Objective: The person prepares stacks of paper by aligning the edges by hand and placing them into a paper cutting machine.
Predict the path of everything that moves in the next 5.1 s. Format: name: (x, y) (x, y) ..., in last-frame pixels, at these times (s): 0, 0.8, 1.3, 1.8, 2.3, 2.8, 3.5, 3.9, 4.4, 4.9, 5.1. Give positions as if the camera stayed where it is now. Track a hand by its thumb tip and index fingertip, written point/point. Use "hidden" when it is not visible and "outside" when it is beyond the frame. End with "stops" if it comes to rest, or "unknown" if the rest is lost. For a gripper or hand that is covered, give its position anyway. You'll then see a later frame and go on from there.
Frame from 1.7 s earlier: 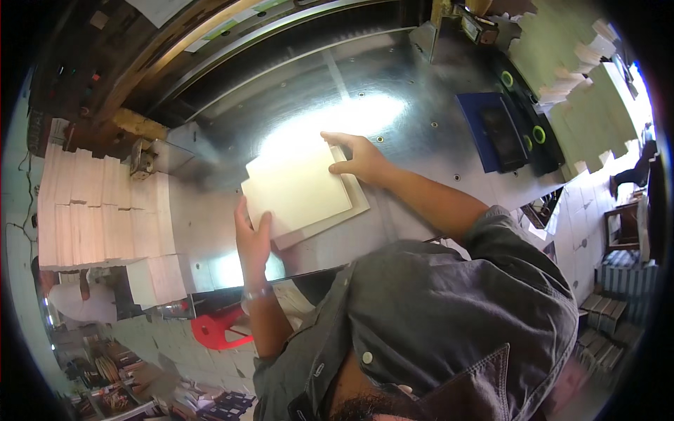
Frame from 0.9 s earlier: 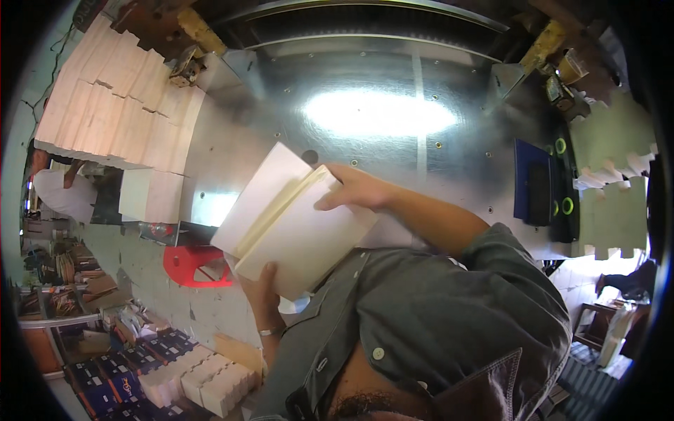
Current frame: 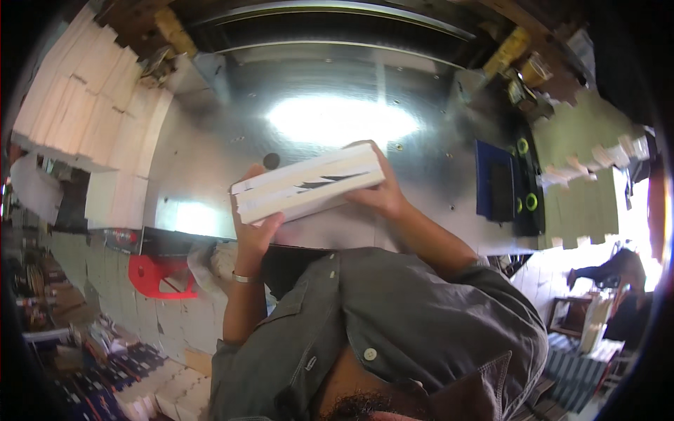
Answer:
stack of cream paper with streaked spine: (307, 185) (315, 190) (321, 191) (319, 191) (301, 197) (199, 193) (82, 208) (87, 202) stops
left hand: (277, 210)/(250, 171) (293, 227)/(279, 193) (298, 228)/(280, 199) (299, 225)/(280, 199) (293, 228)/(279, 195) (190, 200)/(193, 182) (238, 191)/(208, 178) (238, 191)/(209, 178) (241, 192)/(209, 177) (239, 197)/(216, 181) (233, 204)/(212, 187)
right hand: (346, 198)/(346, 152) (350, 206)/(346, 172) (354, 202)/(349, 179) (352, 198)/(347, 174) (370, 202)/(358, 161) (279, 169)/(264, 167) (101, 180)/(113, 177) (103, 178)/(116, 175) (109, 166)/(122, 170) (184, 127)/(196, 124) (269, 103)/(277, 98)

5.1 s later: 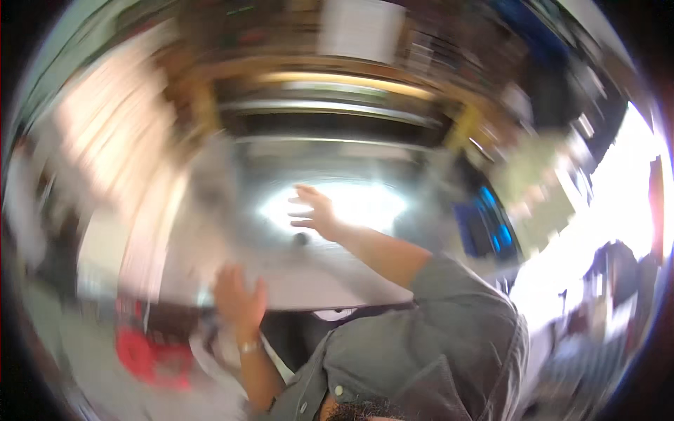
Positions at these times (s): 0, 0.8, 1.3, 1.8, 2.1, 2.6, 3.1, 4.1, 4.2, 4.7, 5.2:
stack of cream paper with black diagonal spine mark: hidden (571, 199) (571, 199) (567, 210) (573, 193) (482, 209) (382, 238) (413, 213) (407, 218) (380, 230) (373, 213)
left hand: (259, 282)/(237, 266) (254, 266)/(230, 255) (252, 253)/(237, 240) (228, 253)/(239, 240) (257, 255)/(237, 241) (369, 255)/(337, 211) (345, 276)/(315, 248) (356, 282)/(304, 249) (358, 274)/(306, 235) (361, 261)/(340, 235) (349, 249)/(327, 224)
right hand: (298, 190)/(296, 187) (541, 223)/(550, 219) (539, 188)/(554, 173) (550, 189)/(564, 179) (569, 204)/(585, 198) (523, 213)/(523, 198) (423, 236)/(407, 200) (392, 232)/(366, 199) (384, 240)/(357, 215) (388, 245)/(378, 220) (379, 238)/(372, 213)

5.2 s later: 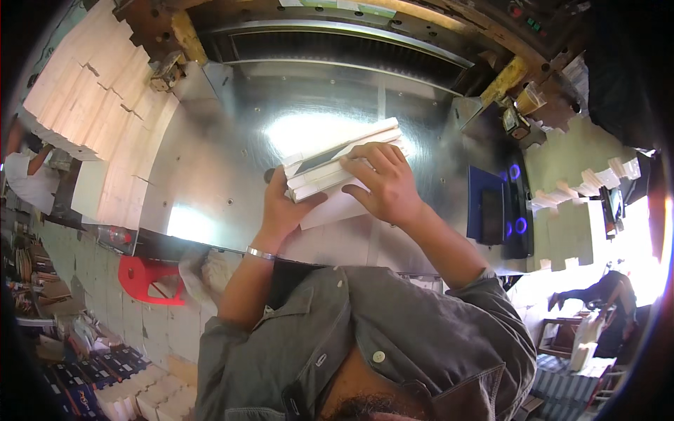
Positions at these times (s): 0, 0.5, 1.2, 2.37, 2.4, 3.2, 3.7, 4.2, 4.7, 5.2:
stack of cream paper with black diagonal spine mark: (342, 163) (348, 186) (350, 183) (342, 189) (342, 190) (338, 190) (333, 191) (328, 191) (326, 191) (330, 196)
left hand: (323, 196)/(303, 163) (325, 217)/(303, 181) (322, 210)/(306, 186) (313, 217)/(304, 195) (310, 218)/(300, 195) (312, 220)/(304, 197) (310, 220)/(300, 200) (309, 219)/(301, 200) (296, 222)/(283, 201) (298, 226)/(290, 209)
right hand: (354, 192)/(346, 161) (354, 210)/(350, 185) (415, 102)/(426, 62) (369, 211)/(383, 184) (368, 211)/(381, 186) (367, 211)/(387, 175) (360, 217)/(381, 176) (358, 220)/(379, 177) (361, 220)/(387, 184) (368, 227)/(384, 191)

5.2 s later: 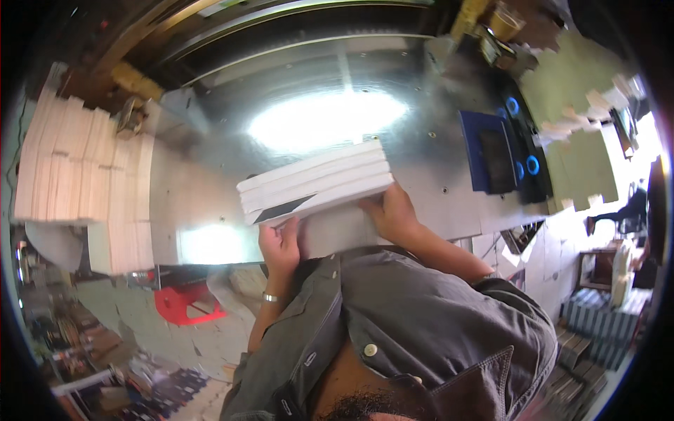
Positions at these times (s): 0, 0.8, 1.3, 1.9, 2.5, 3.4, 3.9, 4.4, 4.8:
stack of cream paper with black diagonal spine mark: (315, 184) (320, 186) (320, 184) (325, 191) (342, 147) (214, 69) (220, 59) stops
left hand: (292, 222)/(281, 207) (305, 218)/(297, 221) (301, 216)/(294, 210) (303, 220)/(291, 208) (332, 161)/(314, 151) (218, 49)/(219, 81) (214, 38)/(232, 49) (230, 39)/(233, 47) (227, 41)/(233, 45)
right hand: (363, 205)/(371, 163) (370, 200)/(373, 183) (377, 196)/(380, 179) (379, 201)/(382, 182) (413, 172)/(414, 161) (264, 42)/(271, 46) (256, 30)/(260, 35) (253, 32)/(259, 38) (259, 26)/(266, 37)

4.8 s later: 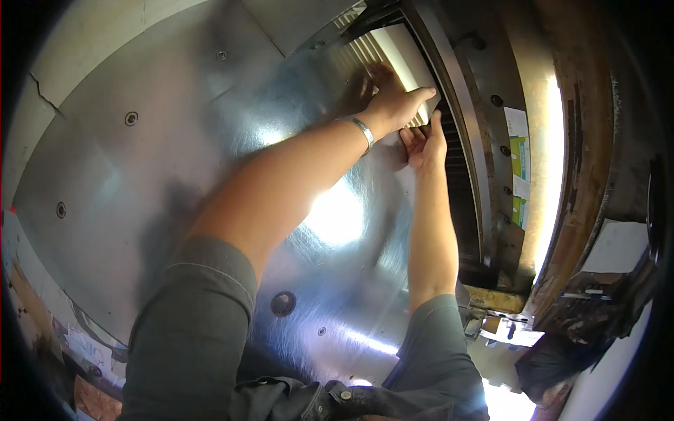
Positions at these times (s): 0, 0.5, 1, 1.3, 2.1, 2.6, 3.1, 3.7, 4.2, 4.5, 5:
stack of cream paper with black diagonal spine mark: (395, 69) (403, 74) (399, 70) (395, 69) (390, 71) (391, 75) (382, 73) (390, 72) stops
left hand: (431, 90)/(407, 80) (426, 82)/(413, 79) (430, 84)/(416, 85) (429, 84)/(422, 85) (436, 100)/(421, 93) (427, 95)/(408, 91) (392, 60)/(383, 67) (326, 272)/(347, 223) (311, 279)/(328, 235) (312, 276)/(330, 234) unknown
right hand: (436, 111)/(416, 115) (399, 118)/(411, 113) (402, 108)/(410, 111) (399, 109)/(408, 112) (398, 108)/(407, 111) (371, 184)/(418, 158) (342, 271)/(377, 238) (343, 254)/(380, 224) (355, 343)/(383, 296) (453, 406)/(458, 403) (455, 405)/(440, 394)

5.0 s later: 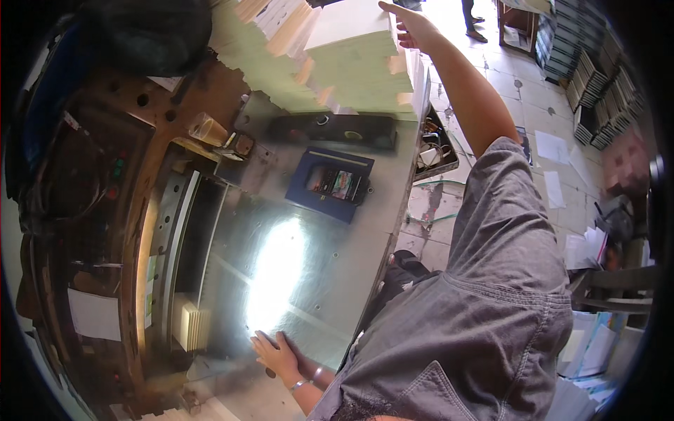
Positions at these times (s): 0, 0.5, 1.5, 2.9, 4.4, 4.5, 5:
stack of cream paper with plain white spine: (353, 26) (354, 25) (251, 306) (233, 364) (276, 356) (277, 354) (283, 343)
right hand: (379, 3)/(391, 21) (380, 10)/(383, 20) (265, 270)/(267, 269) (253, 352)/(211, 335) (290, 340)/(272, 349) (291, 326)/(272, 332) (299, 325)/(280, 305)

